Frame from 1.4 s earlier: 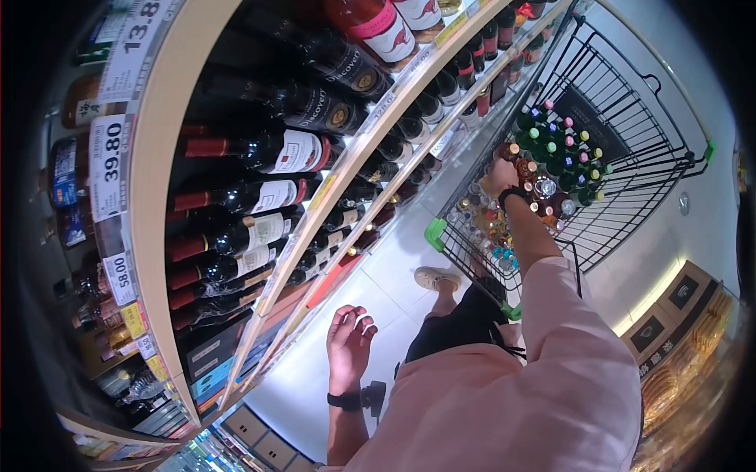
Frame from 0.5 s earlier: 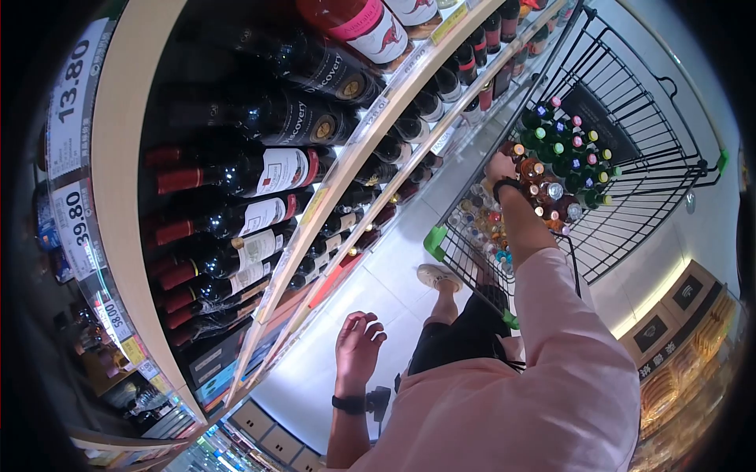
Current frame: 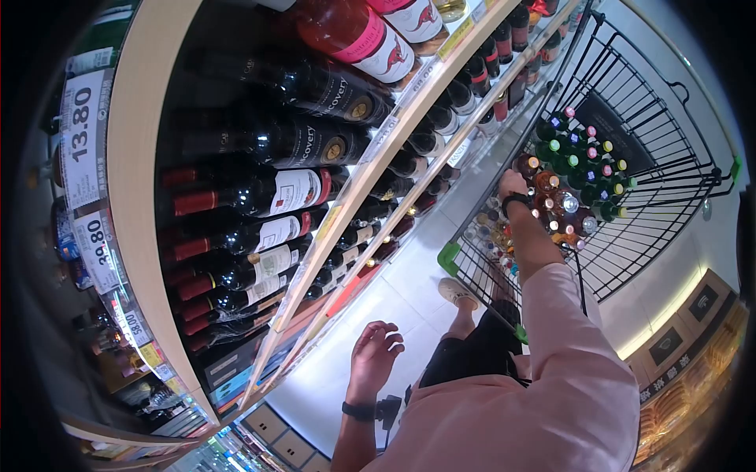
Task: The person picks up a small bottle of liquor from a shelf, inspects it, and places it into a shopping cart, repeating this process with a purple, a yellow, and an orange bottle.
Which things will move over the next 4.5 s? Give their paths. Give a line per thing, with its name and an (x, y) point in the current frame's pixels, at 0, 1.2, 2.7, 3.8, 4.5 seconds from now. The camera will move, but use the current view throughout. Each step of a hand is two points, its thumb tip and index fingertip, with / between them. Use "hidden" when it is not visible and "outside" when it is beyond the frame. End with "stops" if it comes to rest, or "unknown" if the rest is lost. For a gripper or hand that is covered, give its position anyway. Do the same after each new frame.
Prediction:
left hand: (381, 331)/(384, 328) (358, 347)/(363, 343) (339, 422)/(339, 418) (402, 465)/(403, 461) (410, 468)/(411, 465)
right hand: (507, 173)/(508, 177) (515, 209)/(516, 199) (499, 341)/(504, 324) (509, 326)/(513, 313) (512, 292)/(514, 282)

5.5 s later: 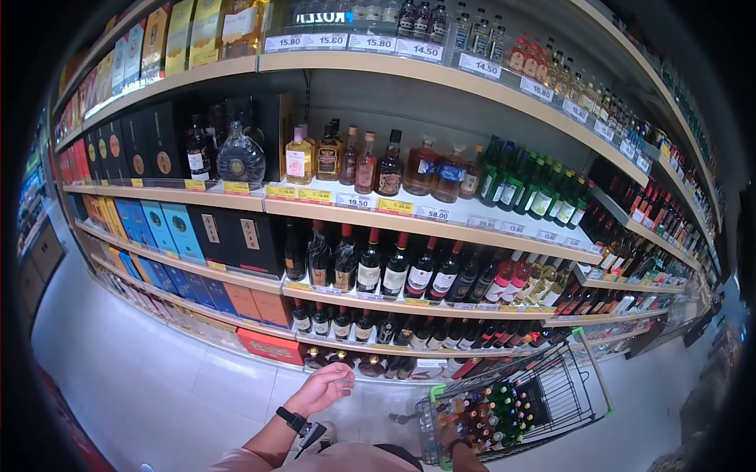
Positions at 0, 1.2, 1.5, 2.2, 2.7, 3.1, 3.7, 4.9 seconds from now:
small purple liquor bottle: (422, 24) (422, 21) (419, 14) outside (335, 189) (341, 241) (329, 246) (367, 286)
left hand: (342, 372)/(347, 371) (285, 293)/(285, 291) (279, 289)/(279, 287) (302, 283)/(304, 282) (303, 238)/(321, 239) (313, 249)/(321, 240) (304, 256)/(314, 247) (346, 294)/(351, 283)
right hand: (436, 435)/(442, 436) (416, 8)/outside (414, 4)/outside outside (332, 159)/(336, 147) (331, 210)/(330, 199) (318, 213)/(317, 206) (366, 256)/(359, 247)

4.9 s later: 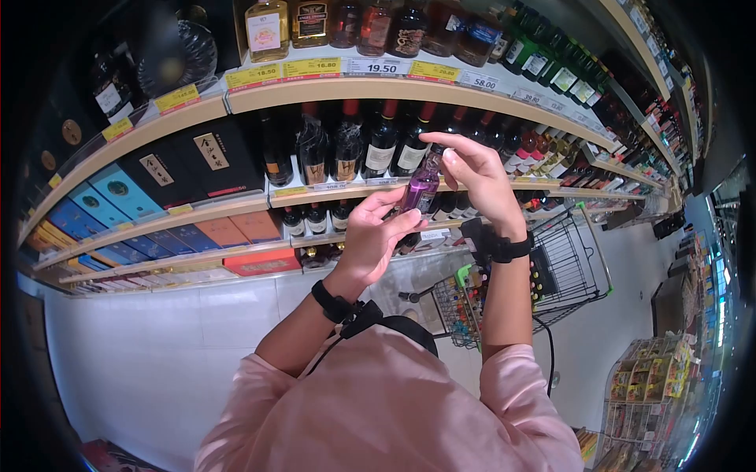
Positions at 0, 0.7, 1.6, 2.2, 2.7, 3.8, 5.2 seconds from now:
small purple liquor bottle: (423, 188) (485, 263) (522, 320) (499, 316) hidden hidden hidden
left hand: (413, 211)/(409, 190) (468, 254)/(472, 259) (501, 232)/(501, 236) (519, 238)/(519, 242) (522, 242)/(520, 245) (529, 242)/(527, 246) (528, 233)/(526, 238)
right hand: (444, 154)/(426, 140) (509, 262)/(507, 257) (528, 324)/(528, 327) (503, 318)/(499, 322) (520, 312)/(519, 314) (507, 318)/(507, 322) (516, 303)/(525, 312)

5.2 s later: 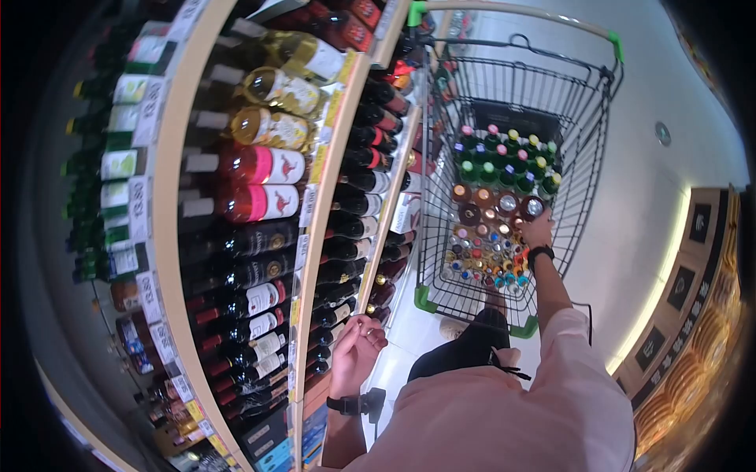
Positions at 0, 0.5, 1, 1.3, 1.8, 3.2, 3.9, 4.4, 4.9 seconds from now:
left hand: (354, 326)/(363, 329) (326, 374)/(336, 370) (309, 432)/(310, 433) (314, 458)/(310, 453) (324, 471)/(319, 469) outside/(280, 467) outside outside outside
right hand: (521, 223)/(545, 211) (509, 208)/(514, 207) (462, 266)/(467, 254) (441, 297)/(444, 288) (324, 348)/(337, 345) unknown

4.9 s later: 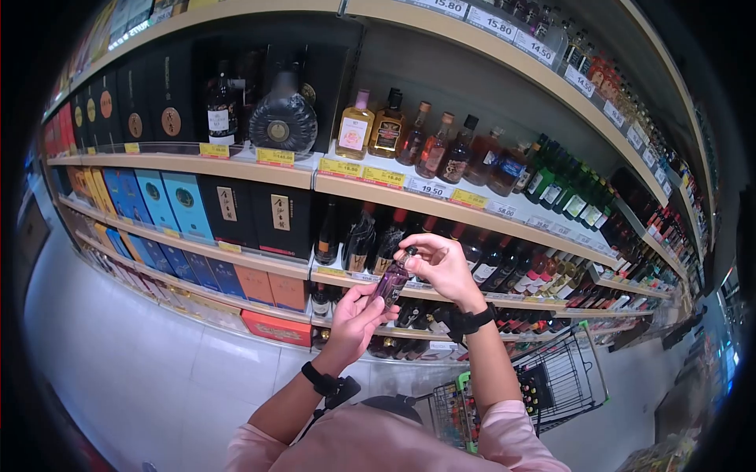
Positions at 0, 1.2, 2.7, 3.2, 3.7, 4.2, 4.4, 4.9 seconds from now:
small purple liquor bottle: (393, 281) (479, 324) (560, 404) (544, 400) (520, 372) (494, 350) (493, 347) (514, 365)
left hand: (379, 300)/(380, 287) (476, 341)/(473, 328) (557, 414)/(556, 403) (539, 401)/(541, 408) (516, 380)/(517, 375) (487, 359)/(488, 348) (488, 345)/(491, 341) (509, 372)/(512, 361)
right hand: (405, 262)/(401, 244) (503, 294)/(493, 291) (581, 392)/(577, 385) (568, 386)/(563, 381) (543, 361)/(539, 356) (516, 334)/(511, 333) (517, 334)/(512, 336) (532, 355)/(528, 363)

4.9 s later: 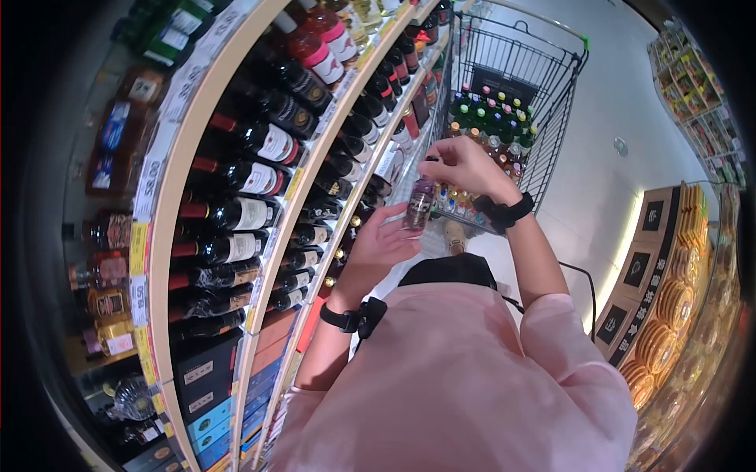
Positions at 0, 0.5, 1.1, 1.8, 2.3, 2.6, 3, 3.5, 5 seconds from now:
small purple liquor bottle: (419, 202) (510, 164) hidden hidden hidden hidden hidden hidden hidden
left hand: (417, 242)/(409, 209) (413, 204)/(411, 197) (410, 176)/(409, 175) (411, 173)/(412, 170) (413, 173)/(415, 168) (399, 170)/(399, 164) (401, 163)/(402, 159) (381, 176)/(383, 170) (253, 375)/(253, 366)
right hand: (423, 168)/(433, 174) (511, 172)/(518, 173) (539, 134)/(540, 137) (526, 145)/(526, 148) (519, 152)/(522, 155) (519, 151)/(517, 157) (519, 159)/(520, 163) (525, 136)/(525, 137) unknown

